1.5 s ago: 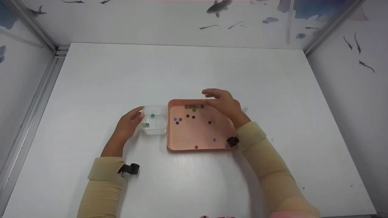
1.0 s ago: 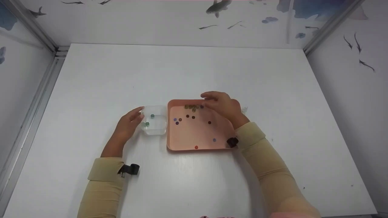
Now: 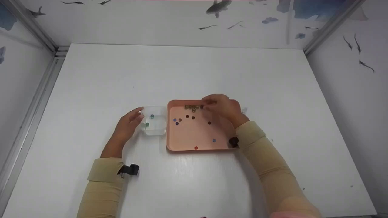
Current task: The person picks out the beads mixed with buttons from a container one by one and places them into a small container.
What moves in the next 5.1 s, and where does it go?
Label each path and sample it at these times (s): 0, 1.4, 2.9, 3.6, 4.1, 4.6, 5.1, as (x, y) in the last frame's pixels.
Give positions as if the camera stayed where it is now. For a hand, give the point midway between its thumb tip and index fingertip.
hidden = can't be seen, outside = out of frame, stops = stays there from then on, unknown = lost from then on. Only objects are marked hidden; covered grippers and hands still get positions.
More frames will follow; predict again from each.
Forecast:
blue glass bead: (202, 107) (202, 107) (202, 108) (201, 105) (200, 103) (199, 100) (196, 97)
right hand: (206, 106) (204, 108) (204, 107) (203, 106) (201, 104) (200, 98) (198, 94)

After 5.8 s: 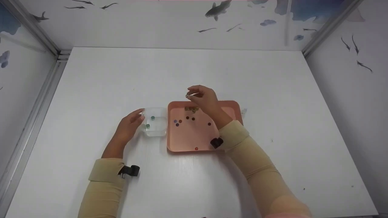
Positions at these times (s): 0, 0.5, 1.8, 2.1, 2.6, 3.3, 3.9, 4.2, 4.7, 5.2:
blue glass bead: (188, 96) (181, 99) (162, 108) (160, 110) (157, 114) (157, 117) hidden hidden hidden (157, 134)
right hand: (191, 94) (184, 97) (164, 107) (161, 110) (158, 114) (157, 118) (158, 121) (156, 121) (156, 116) (160, 109)

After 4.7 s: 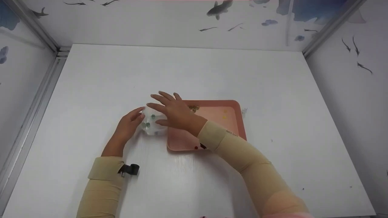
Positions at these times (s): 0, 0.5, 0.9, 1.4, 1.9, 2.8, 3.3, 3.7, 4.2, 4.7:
right hand: (156, 114) (160, 107) unknown

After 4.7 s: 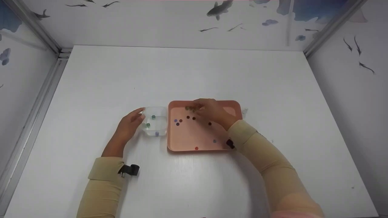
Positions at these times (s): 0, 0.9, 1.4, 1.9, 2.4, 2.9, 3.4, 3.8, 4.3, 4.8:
yellow-green glass bead: (194, 111) (194, 111) (193, 111) (193, 109) (192, 105) (190, 102) (186, 100) (181, 100) (173, 103) (165, 107)
right hand: (196, 108) (196, 110) (195, 111) (196, 108) (195, 105) (191, 101) (188, 98) (183, 99) (175, 102) (168, 106)

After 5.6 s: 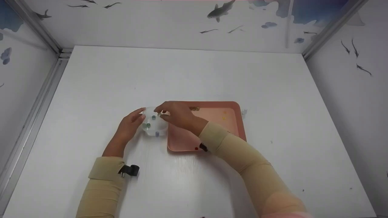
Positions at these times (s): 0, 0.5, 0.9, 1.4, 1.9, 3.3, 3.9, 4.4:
yellow-green glass bead: (159, 114) (157, 117) hidden hidden hidden (165, 126) stops
right hand: (161, 115) (159, 119) (159, 119) (158, 115) (162, 111) (191, 97) (198, 96) (199, 96)

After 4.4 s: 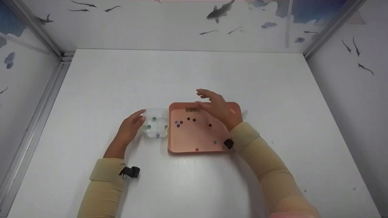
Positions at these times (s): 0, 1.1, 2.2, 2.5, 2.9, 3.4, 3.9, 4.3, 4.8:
yellow-green glass bead: (198, 110) (198, 110) (198, 110) (198, 110) (198, 110) (197, 109) (198, 106) (198, 104) (200, 101)
right hand: (199, 97) (200, 106) (197, 109) (197, 109) (196, 110) (198, 109) (200, 107) (201, 104) (202, 101)

